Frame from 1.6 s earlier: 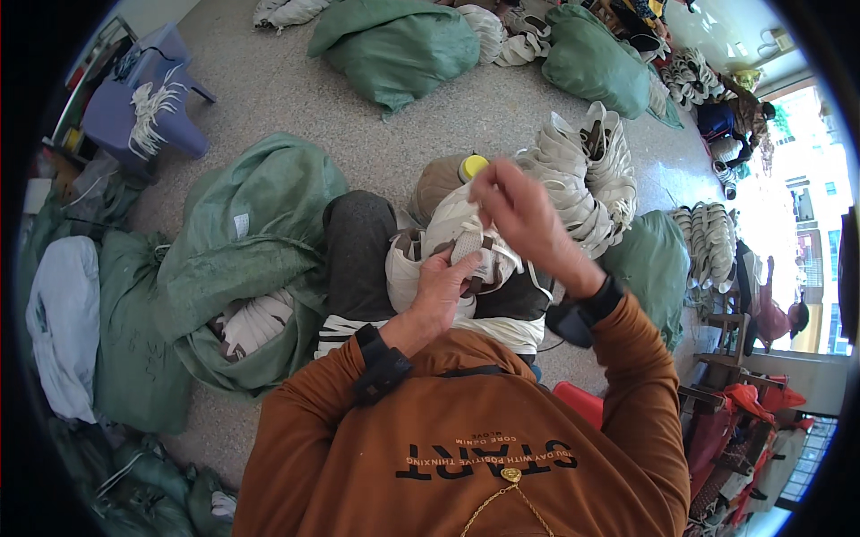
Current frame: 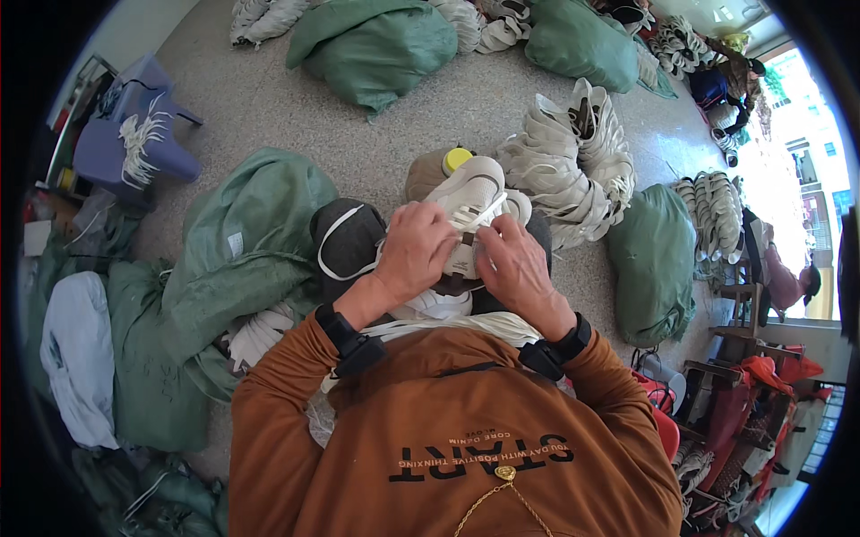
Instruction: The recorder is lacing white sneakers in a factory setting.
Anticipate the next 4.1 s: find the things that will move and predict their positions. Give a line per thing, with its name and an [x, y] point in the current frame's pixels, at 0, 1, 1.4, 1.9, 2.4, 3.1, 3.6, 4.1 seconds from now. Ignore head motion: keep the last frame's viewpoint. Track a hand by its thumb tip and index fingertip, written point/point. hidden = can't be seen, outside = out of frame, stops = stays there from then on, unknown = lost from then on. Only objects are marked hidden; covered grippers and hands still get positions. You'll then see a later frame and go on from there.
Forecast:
white sneaker with brown trim: [465, 215] [460, 225] [457, 224] [461, 219] [465, 224] [466, 273] [462, 224] [465, 226]
white flat shoelace: [470, 219] [451, 232] [436, 232] [447, 232] [457, 245] [262, 233] [439, 234] [459, 250]
left hand: [451, 242]/[450, 235] [429, 225]/[427, 243] [386, 219]/[382, 216] [430, 258]/[436, 248] [457, 251]/[460, 241] [448, 242]/[448, 234] [456, 254]/[466, 246] [457, 250]/[463, 243]
right hand: [487, 252]/[483, 234] [480, 246]/[484, 242] [480, 238]/[477, 215] [479, 253]/[484, 248] [482, 278]/[485, 287] [288, 269]/[296, 289] [470, 257]/[479, 261] [529, 293]/[531, 298]

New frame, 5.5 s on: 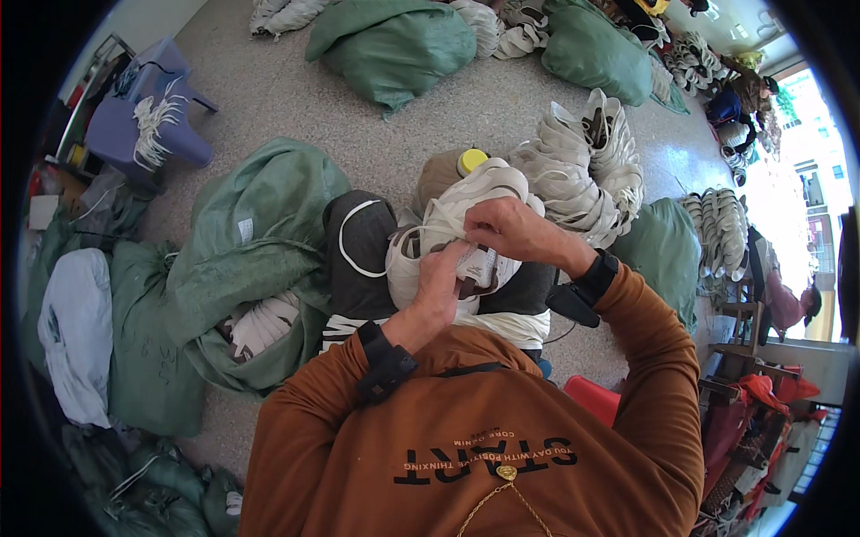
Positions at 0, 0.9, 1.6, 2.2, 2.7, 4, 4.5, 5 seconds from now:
white flat shoelace: [441, 231] [462, 230] [462, 238] [478, 241] [480, 236] [476, 226] [473, 234] [468, 235]
left hand: [466, 242]/[472, 241] [472, 243]/[478, 244] [472, 249]/[481, 242] [436, 261]/[433, 252] [448, 234]/[457, 221] [456, 224]/[458, 216] [433, 238]/[421, 236] [421, 220]/[418, 220]
right hand: [474, 236]/[478, 234] [502, 246]/[508, 242] [490, 261]/[499, 268] [577, 306]/[582, 304] [495, 269]/[501, 286] [491, 242]/[503, 240] [504, 270]/[510, 282] [513, 277]/[499, 282]

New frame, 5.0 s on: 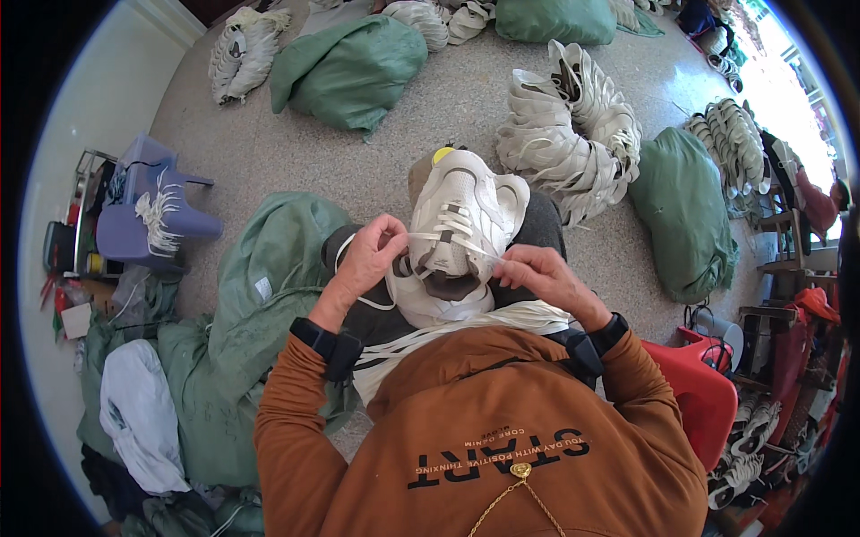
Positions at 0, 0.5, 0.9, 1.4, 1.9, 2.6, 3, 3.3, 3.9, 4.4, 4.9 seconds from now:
white flat shoelace: [454, 238] [476, 236] [475, 241] [466, 239] [461, 237] [448, 231] [450, 230] [450, 230] [451, 236] [472, 234] [471, 234]
left hand: [405, 236]/[404, 237] [472, 262]/[465, 253] [476, 262]/[467, 253] [482, 268]/[472, 254] [485, 271]/[476, 255] [472, 277]/[469, 245] [457, 257]/[467, 246] [457, 254]/[460, 254] [413, 303]/[411, 298] [465, 269]/[460, 256] [470, 263]/[467, 259]
right hand: [509, 267]/[498, 275] [732, 209]/[724, 243] [614, 207]/[601, 190] [525, 262]/[521, 261] [500, 244]/[501, 241] [482, 247]/[488, 241] [471, 265]/[486, 242] [469, 264]/[480, 248] [494, 240]/[496, 233] [507, 239]/[513, 236] [483, 266]/[500, 253]

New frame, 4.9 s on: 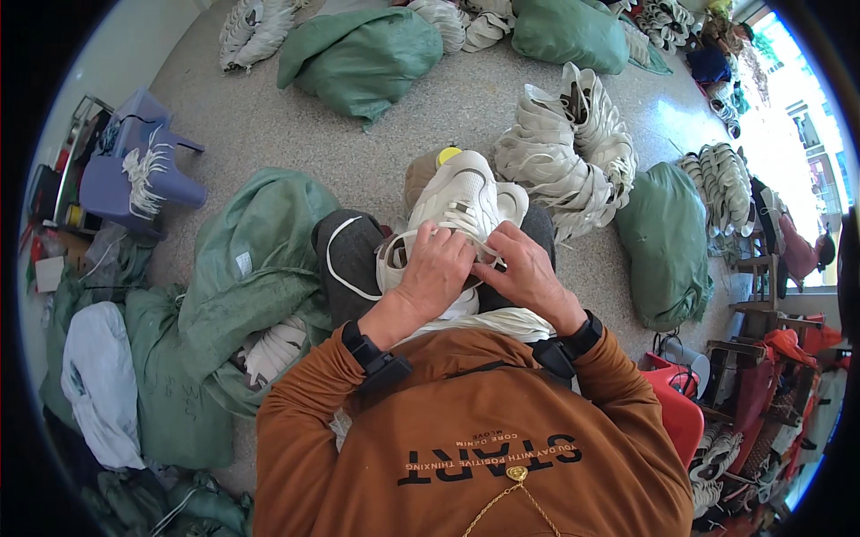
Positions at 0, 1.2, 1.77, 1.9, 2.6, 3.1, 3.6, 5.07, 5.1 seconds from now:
white flat shoelace: [470, 235] [457, 232] [440, 230] [452, 221] [474, 218] [457, 221] [456, 220] [458, 240] [458, 239]
left hand: [465, 263]/[463, 258] [432, 247]/[430, 225] [409, 247]/[428, 219] [410, 248]/[426, 221] [418, 230]/[414, 228] [433, 225]/[431, 228] [437, 249]/[435, 233] [427, 216]/[429, 209] [425, 215]/[428, 210]
right hand: [478, 267]/[496, 257] [478, 242]/[475, 218] [445, 234]/[439, 215] [473, 215]/[470, 208] [566, 199]/[550, 202] [531, 227]/[526, 218] [468, 252]/[455, 235] [509, 260]/[511, 254] [502, 259]/[505, 253]

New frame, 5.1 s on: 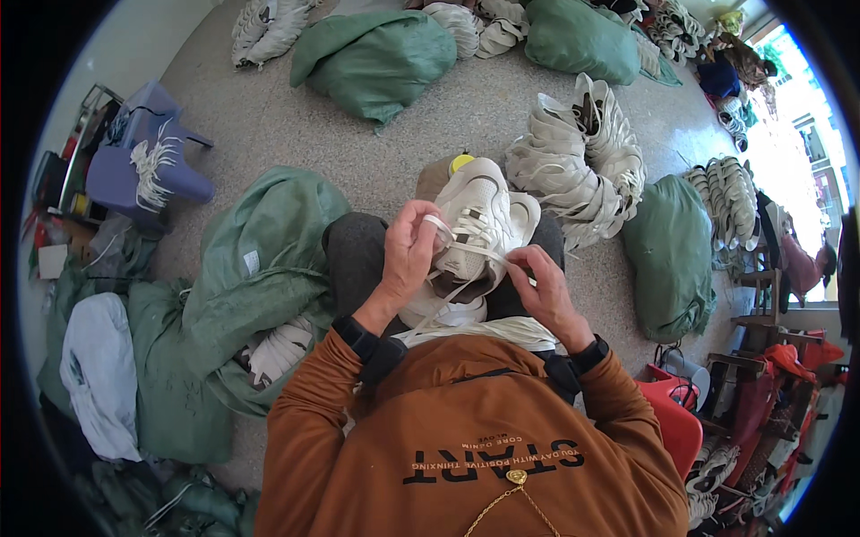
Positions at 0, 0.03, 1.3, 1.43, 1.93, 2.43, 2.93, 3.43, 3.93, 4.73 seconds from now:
white flat shoelace: [470, 247] [471, 247] [461, 251] [490, 257] [465, 255] [469, 254] [470, 256] [465, 254] [474, 261] [480, 256]
left hand: [441, 222]/[443, 216] [439, 222]/[442, 217] [432, 239]/[433, 233] [454, 238]/[454, 232] [436, 240]/[433, 236] [438, 233]/[438, 229] [445, 241]/[441, 236] [430, 225]/[440, 224] [440, 241]/[440, 236] [474, 280]/[473, 269]
right hand: [519, 269]/[522, 263] [514, 268]/[516, 262] [532, 290]/[526, 289] [542, 294]/[539, 295] [511, 282]/[505, 284] [514, 286]/[507, 287] [510, 287]/[502, 286] [499, 278]/[497, 286] [531, 302]/[545, 298] [500, 277]/[506, 270]

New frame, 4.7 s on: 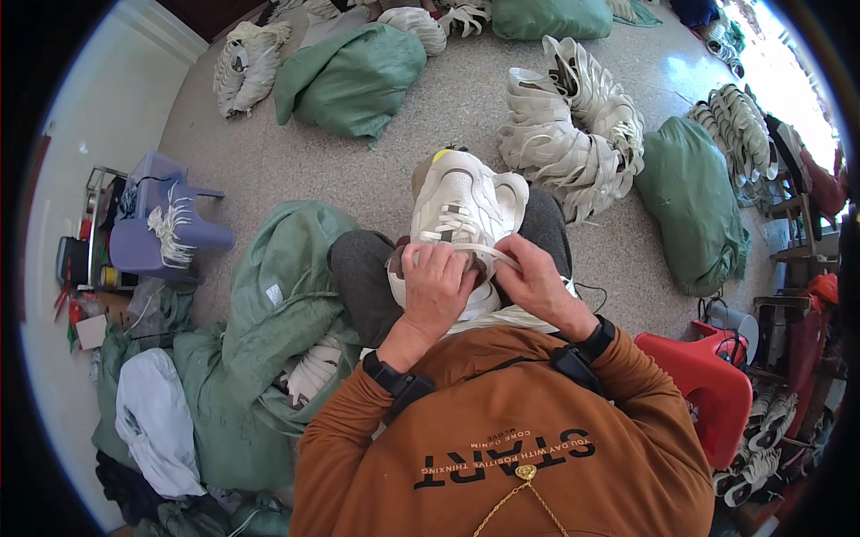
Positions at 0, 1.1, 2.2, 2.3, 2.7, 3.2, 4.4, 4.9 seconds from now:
white flat shoelace: [470, 248] [451, 248] [476, 249] [476, 248] [481, 263] [462, 247] [455, 253] [465, 234]
left hand: [471, 272]/[465, 262] [359, 262]/[359, 253] [482, 274]/[477, 268] [468, 272]/[465, 264] [444, 231]/[443, 223] [483, 269]/[478, 265] [420, 284]/[417, 283] [464, 257]/[464, 237]
right hand: [494, 264]/[499, 256] [595, 249]/[584, 286] [574, 254]/[562, 254] [564, 267]/[554, 267] [611, 345]/[600, 358] [511, 258]/[508, 253] [492, 270]/[495, 250] [502, 255]/[499, 247]

